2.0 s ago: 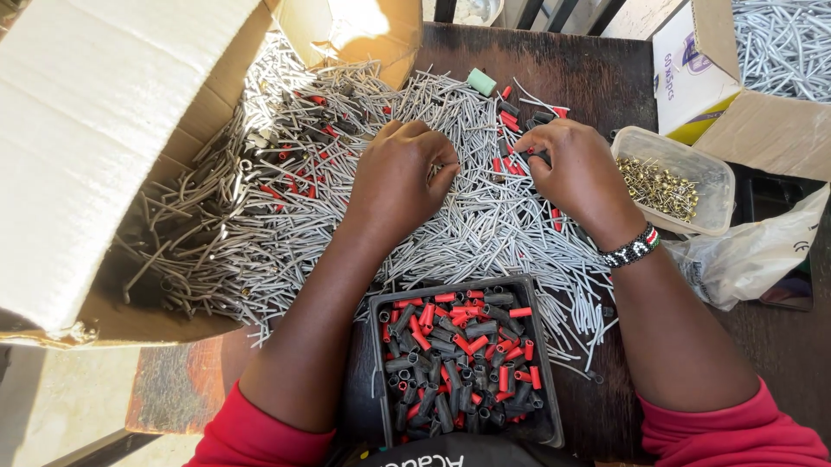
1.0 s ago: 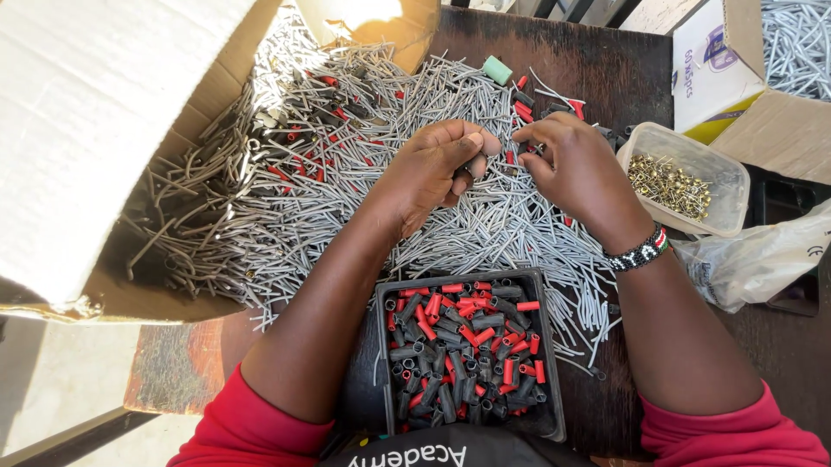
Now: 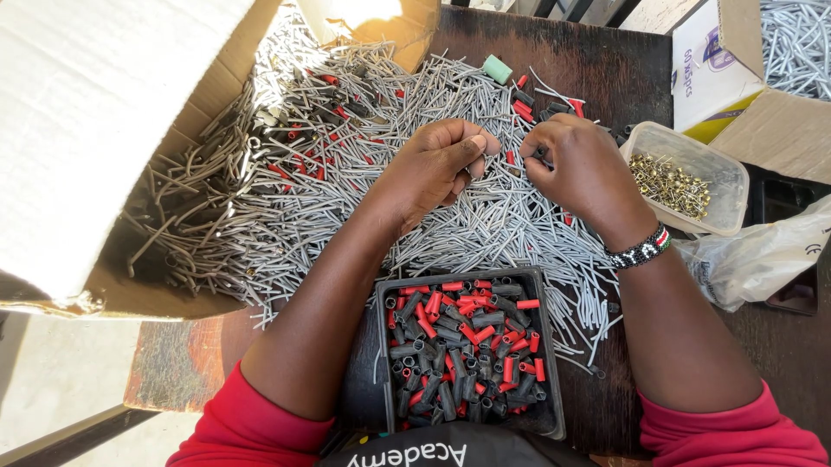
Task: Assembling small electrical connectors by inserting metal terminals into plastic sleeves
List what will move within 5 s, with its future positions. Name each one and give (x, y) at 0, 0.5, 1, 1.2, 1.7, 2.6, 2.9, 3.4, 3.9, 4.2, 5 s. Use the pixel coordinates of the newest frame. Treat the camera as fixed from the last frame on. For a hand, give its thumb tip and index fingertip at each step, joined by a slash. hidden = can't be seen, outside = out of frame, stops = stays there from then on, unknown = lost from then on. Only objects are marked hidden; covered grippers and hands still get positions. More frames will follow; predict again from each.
bunch of red and black sleeves: (470, 167) (470, 167) (470, 167) (467, 165) (465, 168) (465, 168) (466, 167) (467, 166) (464, 167) (464, 168) (417, 138)
left hand: (480, 142)/(495, 150) (479, 139)/(494, 147) (478, 111)/(502, 151) (477, 130)/(498, 149) (477, 136)/(495, 148) (482, 138)/(492, 149) (486, 136)/(492, 149) (483, 120)/(495, 154) (483, 131)/(490, 151) (477, 138)/(500, 148) (431, 104)/(447, 112)
right hand: (531, 159)/(526, 158) (518, 159)/(517, 156) (539, 111)/(535, 110) (539, 162)/(538, 158) (542, 166)/(544, 166) (545, 165)/(548, 167) (550, 151)/(546, 151) (553, 113)/(543, 110) (533, 140)/(527, 143) (542, 117)/(548, 123) (536, 133)/(528, 135)

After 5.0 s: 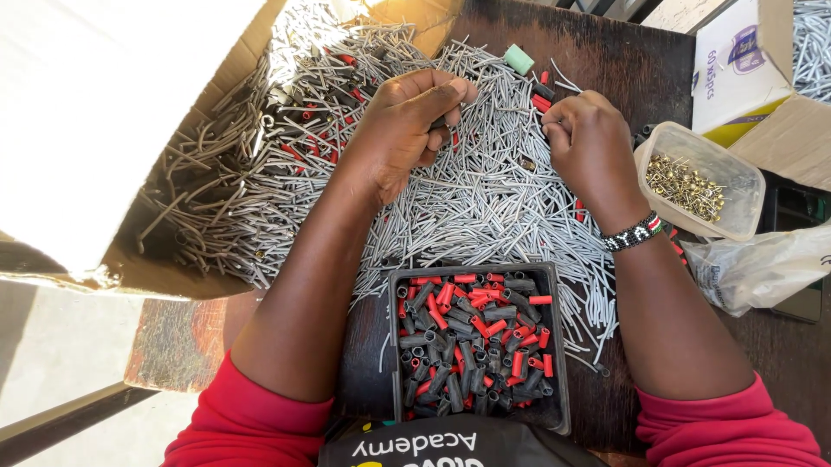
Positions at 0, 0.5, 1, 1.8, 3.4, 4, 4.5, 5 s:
bunch of red and black sleeves: (441, 123) (454, 134) (463, 139) (463, 142) hidden hidden hidden hidden
small bunch of red and black sleeves: hidden hidden hidden hidden hidden (562, 124) (571, 152) (555, 151)
left hand: (459, 88)/(474, 98) (478, 101)/(488, 110) (493, 108)/(492, 118) (497, 108)/(495, 120) (501, 257)/(553, 275) (517, 182)/(487, 174) (490, 193)/(496, 178) (381, 118)/(378, 121)
right hand: (556, 126)/(548, 128) (696, 133)/(688, 137) (608, 146)/(599, 148) (571, 159)/(567, 166) (558, 113)/(597, 134) (573, 115)/(558, 109) (539, 153)/(538, 154) (538, 158)/(539, 156)

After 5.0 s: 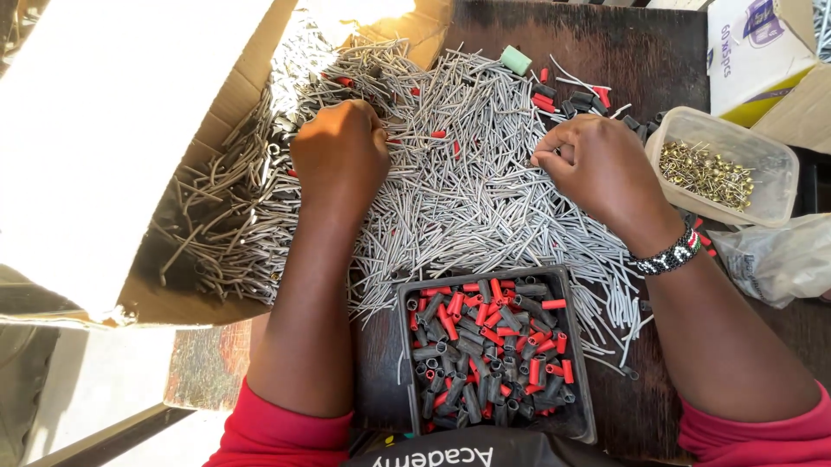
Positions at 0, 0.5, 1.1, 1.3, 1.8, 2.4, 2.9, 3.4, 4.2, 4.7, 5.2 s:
left hand: (380, 136)/(378, 140) (400, 138)/(398, 139) (387, 143)/(391, 137) (385, 149)/(389, 149) (395, 142)/(403, 148) (391, 141)/(408, 136) (442, 119)/(454, 111) (440, 138)/(449, 135) (438, 113)/(450, 115) (467, 128)/(473, 134) (498, 178)/(498, 185)
right hand: (542, 160)/(542, 157) (531, 152)/(533, 152) (527, 155)/(530, 157) (525, 155)/(529, 158) (523, 155)/(527, 157) (521, 156)/(524, 158) (523, 158)/(523, 162) (524, 159)/(523, 162) (637, 80)/(626, 83) (612, 196)/(625, 195) (638, 176)/(643, 182)

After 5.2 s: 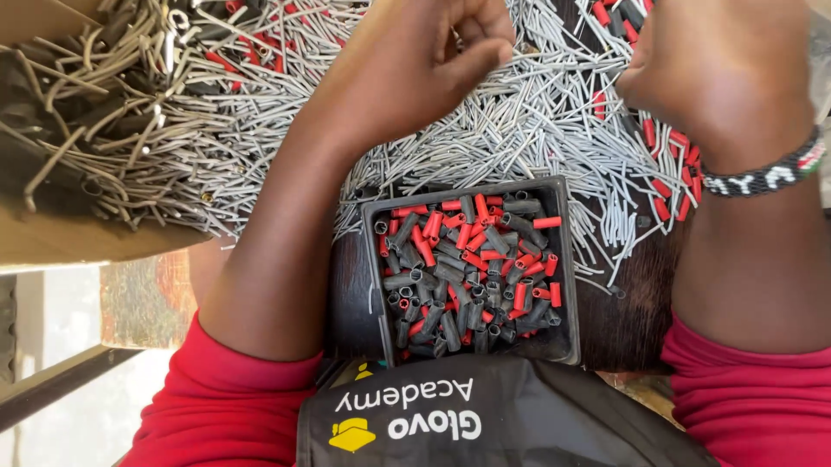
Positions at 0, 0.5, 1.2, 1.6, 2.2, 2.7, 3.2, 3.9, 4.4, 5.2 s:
bunch of red and black sleeves: hidden hidden hidden hidden hidden hidden hidden (569, 117) (542, 115) (509, 113)
left hand: (495, 56)/(496, 65) (498, 216)/(500, 213) (483, 204)/(467, 220) (459, 240)/(447, 197) (501, 189)/(455, 175) (504, 187)/(480, 161) (514, 169)/(506, 133) (599, 7)/(585, 100) (541, 106)/(550, 144) (552, 124)/(524, 145)
right hand: (662, 65)/(667, 73) (542, 300)/(524, 288) (650, 149)/(612, 121) (718, 54)/(710, 33) (644, 89)/(650, 76) (618, 100)/(629, 87) (598, 122)/(597, 120) (593, 117)/(594, 76) (601, 102)/(605, 115) (579, 130)/(567, 108)

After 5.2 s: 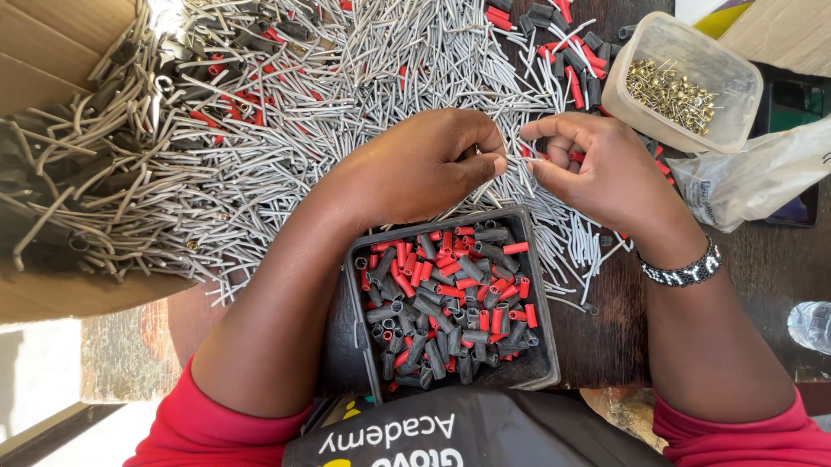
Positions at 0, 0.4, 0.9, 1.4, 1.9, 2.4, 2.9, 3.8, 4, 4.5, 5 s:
bunch of red and black sleeves: (467, 153) (467, 150) (475, 134) (477, 120) (482, 125) (470, 119) (468, 114) (469, 113) (469, 112) (441, 87) (364, 44)
handful of red and black sleeves: (575, 157) (597, 142) (607, 146) (604, 146) (612, 146) (609, 149) (583, 135) (688, 102) (733, 91) (576, 120) (505, 68)
left hand: (506, 161)/(483, 180) (512, 161)/(501, 164) (517, 150)/(513, 150) (534, 132)/(488, 141) (491, 95)/(495, 136) (504, 101)/(489, 144) (504, 95)/(487, 134) (507, 97)/(488, 136) (509, 93)/(488, 134) (478, 62)/(467, 105) (392, 4)/(393, 54)
right hand: (534, 163)/(523, 144) (539, 147)/(552, 142) (552, 142)/(554, 133) (563, 153)/(564, 154) (567, 155)/(563, 143) (576, 162)/(576, 171) (549, 150)/(552, 139) (638, 87)/(637, 90) (688, 66)/(684, 59) (545, 99)/(537, 95) (479, 74)/(482, 76)

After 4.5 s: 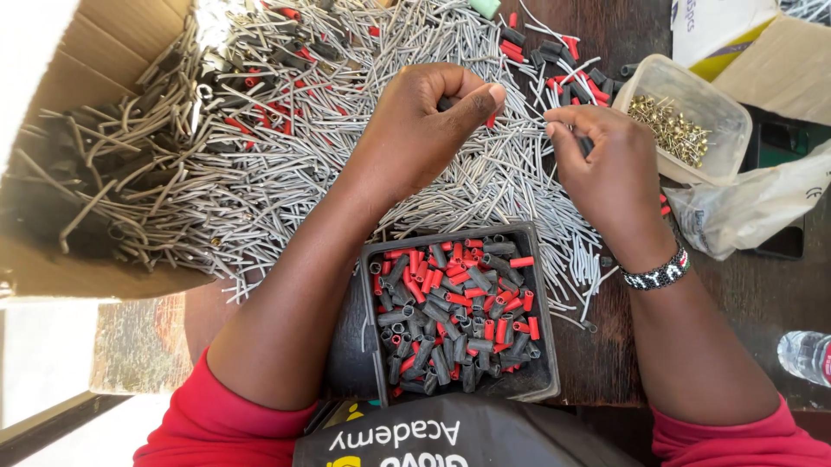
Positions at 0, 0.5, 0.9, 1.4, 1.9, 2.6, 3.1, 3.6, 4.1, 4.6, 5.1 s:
bunch of red and black sleeves: (465, 109) (399, 67) (387, 58) (356, 53) (385, 76) (368, 82) (356, 86) hidden hidden hidden hidden
handful of red and black sleeves: (583, 147) (519, 96) (499, 132) hidden hidden hidden (453, 119) (483, 111) (511, 104) (502, 134) (495, 147)
left hand: (501, 89)/(487, 126) (429, 35)/(424, 77) (392, 24)/(385, 65) (342, 19)/(372, 38) (416, 68)/(407, 86) (315, 63)/(325, 68) (365, 92)/(377, 93) (376, 96)/(387, 98) (256, 57)/(280, 47) (225, 105)/(253, 104) (236, 101)/(224, 72)
right hand: (555, 126)/(548, 121) (495, 100)/(497, 101) (460, 142)/(457, 139) (458, 109)/(417, 71) (469, 104)/(440, 92) (435, 116)/(429, 102) (447, 124)/(439, 112) (458, 119)/(463, 108) (515, 95)/(493, 89) (479, 114)/(465, 114) (467, 128)/(447, 132)

